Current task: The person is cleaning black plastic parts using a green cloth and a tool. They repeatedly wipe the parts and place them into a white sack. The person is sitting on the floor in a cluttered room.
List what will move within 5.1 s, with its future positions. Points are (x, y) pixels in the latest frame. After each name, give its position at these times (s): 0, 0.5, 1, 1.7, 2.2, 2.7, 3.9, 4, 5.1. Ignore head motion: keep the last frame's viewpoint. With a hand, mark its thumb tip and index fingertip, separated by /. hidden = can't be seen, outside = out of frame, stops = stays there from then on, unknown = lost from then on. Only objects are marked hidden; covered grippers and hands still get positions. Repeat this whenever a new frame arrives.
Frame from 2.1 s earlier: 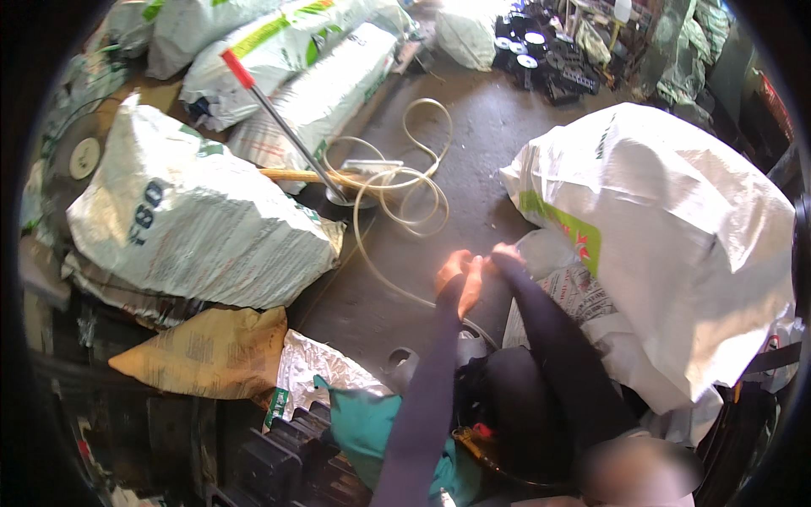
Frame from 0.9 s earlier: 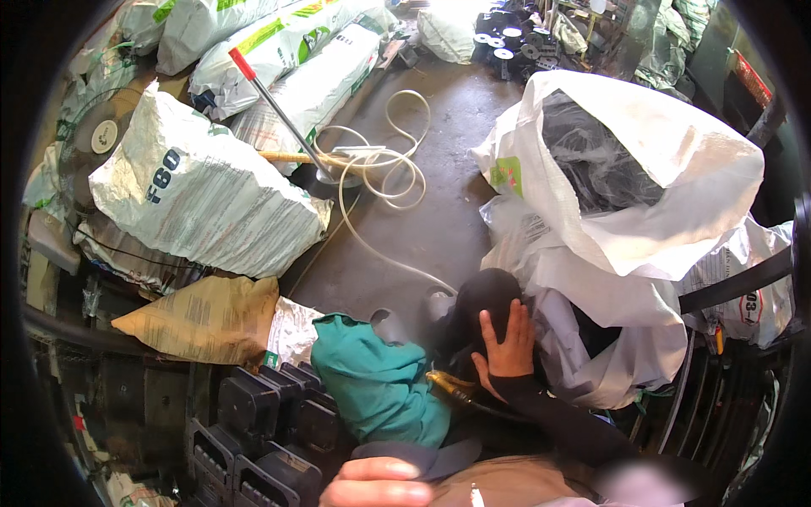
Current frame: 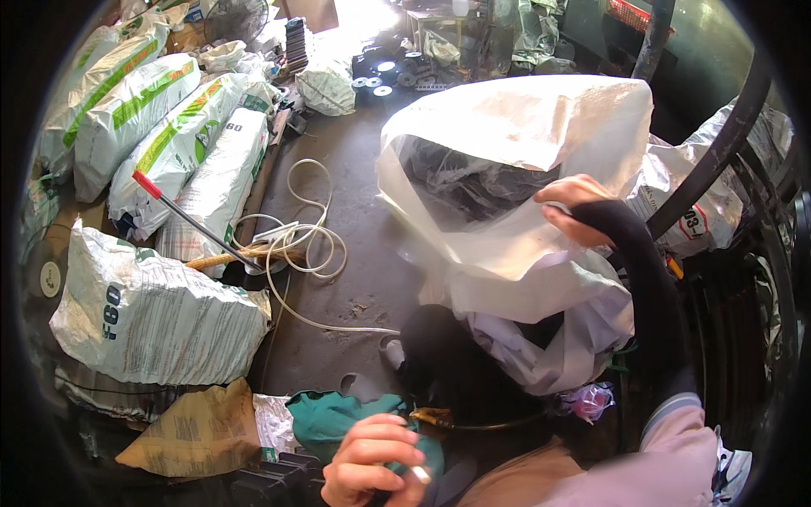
black plastic recessed handle: hidden hidden hidden (579, 132) (491, 198) (323, 347) (361, 301) (346, 308) (293, 356)
clear plastic bag: hidden hidden hidden (584, 126) (487, 183) (319, 334) (271, 350) (289, 342) (355, 370)
left hand: (426, 473)/(397, 481) outside outside unknown
right hand: (553, 212)/(544, 200) (533, 100)/(533, 84) (539, 128)/(542, 119) (605, 83)/(603, 75) (552, 121)/(522, 101) (378, 286)/(375, 264) (388, 293)/(382, 285) (381, 303)/(375, 294) (339, 349)/(321, 326)

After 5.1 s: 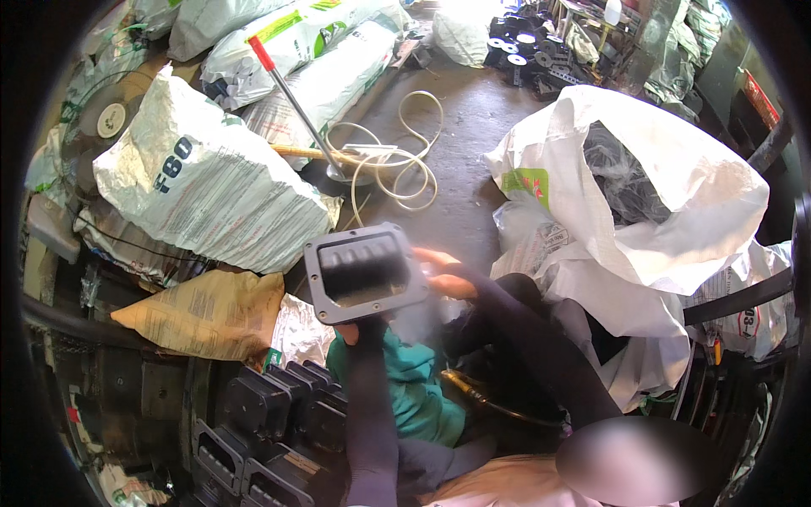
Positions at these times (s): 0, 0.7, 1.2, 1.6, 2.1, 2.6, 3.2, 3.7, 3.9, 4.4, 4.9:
black plastic recessed handle: (365, 273) (340, 269) hidden hidden hidden hidden hidden hidden hidden (353, 278) (336, 279)
clear plastic bag: (421, 311) (428, 224) (515, 233) (519, 231) (518, 229) (514, 226) (521, 231) (523, 233) (521, 229) hidden hidden
brass air blow gun with hose: (460, 383) (460, 383) (460, 383) (460, 383) (460, 383) (460, 383) (460, 383) (460, 383) (460, 383) (460, 383) (450, 331)
left hand: (322, 301)/(351, 266) (300, 294)/(321, 257) unknown
right hand: (416, 283)/(403, 253) (459, 205)/(455, 194) (518, 217)/(523, 221) (522, 224)/(528, 228) (524, 222)/(531, 225) (516, 214)/(523, 215) (521, 219)/(530, 219) (523, 224)/(533, 223) (519, 221)/(530, 220) (439, 263)/(455, 261) (462, 354)/(471, 340)

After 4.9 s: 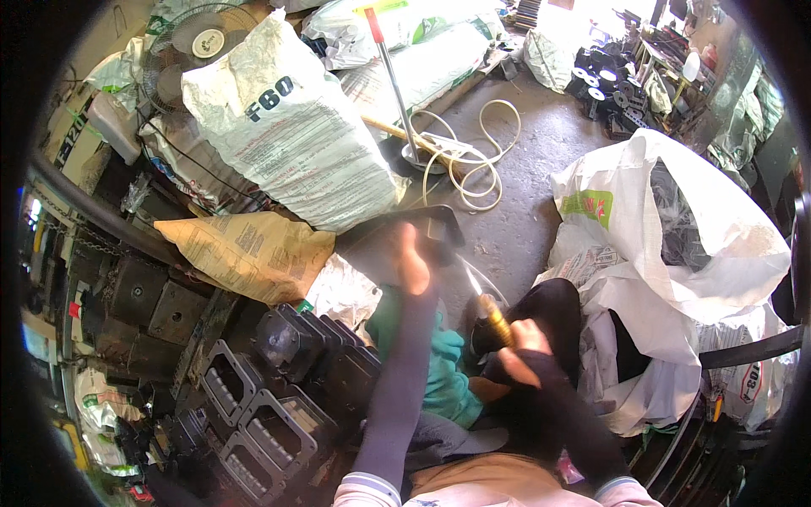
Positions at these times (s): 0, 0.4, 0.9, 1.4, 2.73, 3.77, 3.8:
black plastic recessed handle: (403, 243) (404, 244) (418, 229) (414, 227) (399, 227) (407, 383) (407, 400)
brass air blow gun with hose: (495, 317) (510, 285) (508, 291) (540, 282) (516, 301) hidden hidden
left hand: (404, 226)/(418, 226) (422, 228)/(420, 228) (467, 236)/(437, 206) (440, 215)/(432, 201) (360, 226)/(389, 210) (383, 429)/(370, 409) (380, 449)/(367, 432)
right hand: (501, 340)/(512, 330) (512, 309)/(520, 300) (521, 306)/(530, 301) (528, 312)/(537, 307) (509, 315)/(520, 314) (442, 307)/(437, 281) (437, 316)/(430, 287)

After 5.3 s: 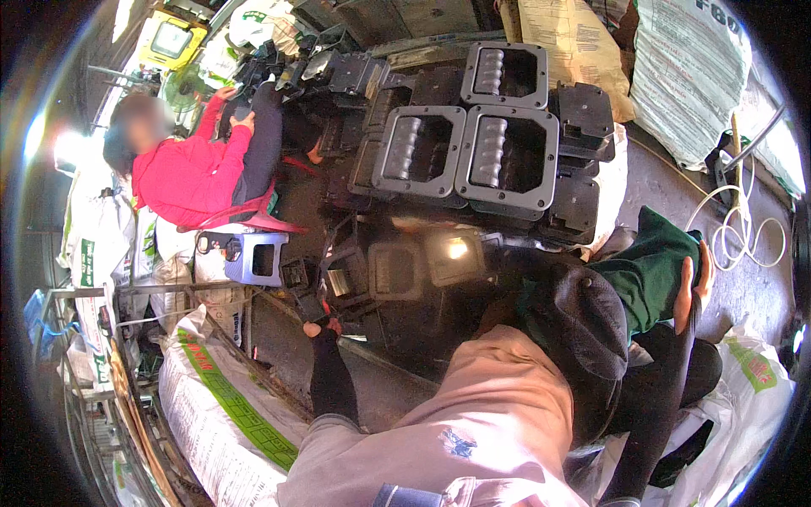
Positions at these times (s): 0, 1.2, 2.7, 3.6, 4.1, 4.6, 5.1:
white cigarette: hidden hidden hidden (723, 367) (703, 469) (693, 466) (693, 466)
left hand: (304, 319)/(326, 318) (317, 266)/(318, 270) (734, 291)/(734, 295) (729, 379)/(739, 392) unknown
right hand: (690, 259)/(705, 243) (681, 269)/(700, 250) (672, 296)/(680, 294) unknown

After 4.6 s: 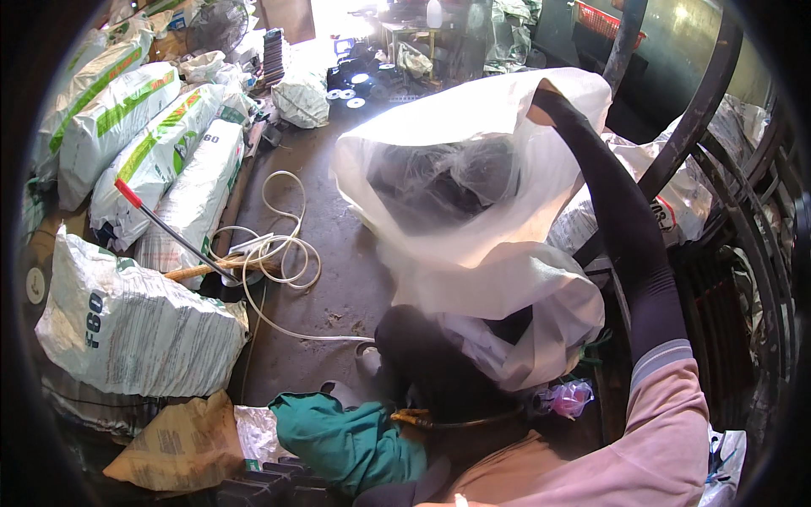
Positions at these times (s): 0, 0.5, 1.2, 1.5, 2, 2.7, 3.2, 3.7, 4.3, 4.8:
black plastic recessed handle: hidden (465, 199) (465, 199) (465, 199) (465, 199) (465, 199) (465, 199) (465, 199) (465, 199) (485, 200)
clear plastic bag: (488, 165) (535, 102) (238, 242) (228, 286) (287, 291) (399, 256) (415, 263) (410, 261) hidden hidden
left hand: outside (398, 413)/(385, 350) (359, 283)/(306, 249) (307, 292)/(316, 295) (274, 303)/(285, 296) (316, 299)/(309, 294) (301, 339)/(294, 338) (301, 341)/(292, 339) (306, 237)/(291, 222) (485, 211)/(469, 206)
right hand: (515, 100)/(514, 98) (548, 48)/(551, 60) (159, 171)/(196, 150) (153, 282)/(161, 276) (287, 281)/(274, 257) (398, 256)/(407, 240) (417, 258)/(437, 250) (417, 256)/(433, 247) (343, 363)/(356, 349) (359, 357)/(372, 347)

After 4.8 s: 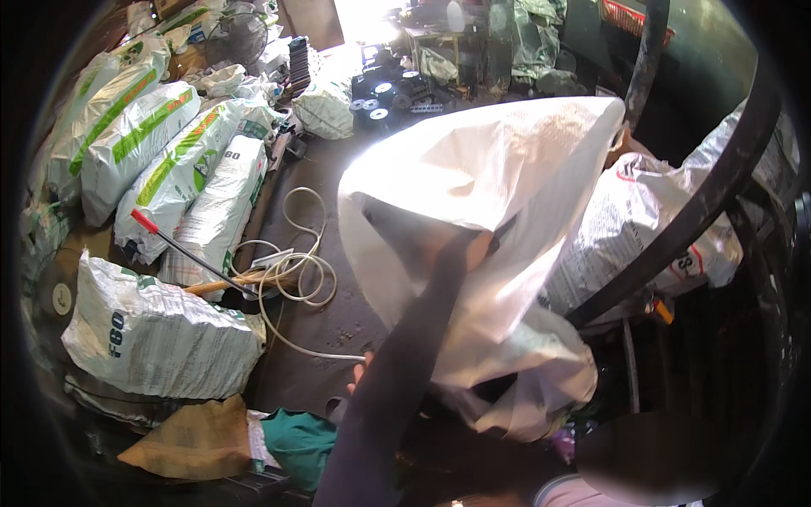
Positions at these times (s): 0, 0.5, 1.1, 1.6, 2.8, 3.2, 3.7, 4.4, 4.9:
black plastic recessed handle: (488, 236) (494, 254) (225, 346) (247, 357) (253, 362) (253, 352) (258, 354) (262, 357) (265, 358)
brass air blow gun with hose: hidden hidden hidden (394, 427) (314, 382) (318, 398) (285, 370) (304, 355) (319, 380)
left hand: (485, 250)/(470, 242) (507, 249)/(495, 232) (203, 362)/(214, 326) (219, 372)/(233, 344) (227, 368)/(238, 348) (227, 367)/(236, 345) (232, 365)/(244, 348) (231, 372)/(247, 355) (237, 376)/(242, 352)
right hand: (349, 389)/(363, 380) (356, 393)/(367, 382) (364, 440)/(363, 429) (392, 438)/(396, 430) (315, 393)/(327, 380) (322, 405)/(334, 390) (294, 385)/(301, 366) (309, 368)/(312, 347) (322, 393)/(325, 377)

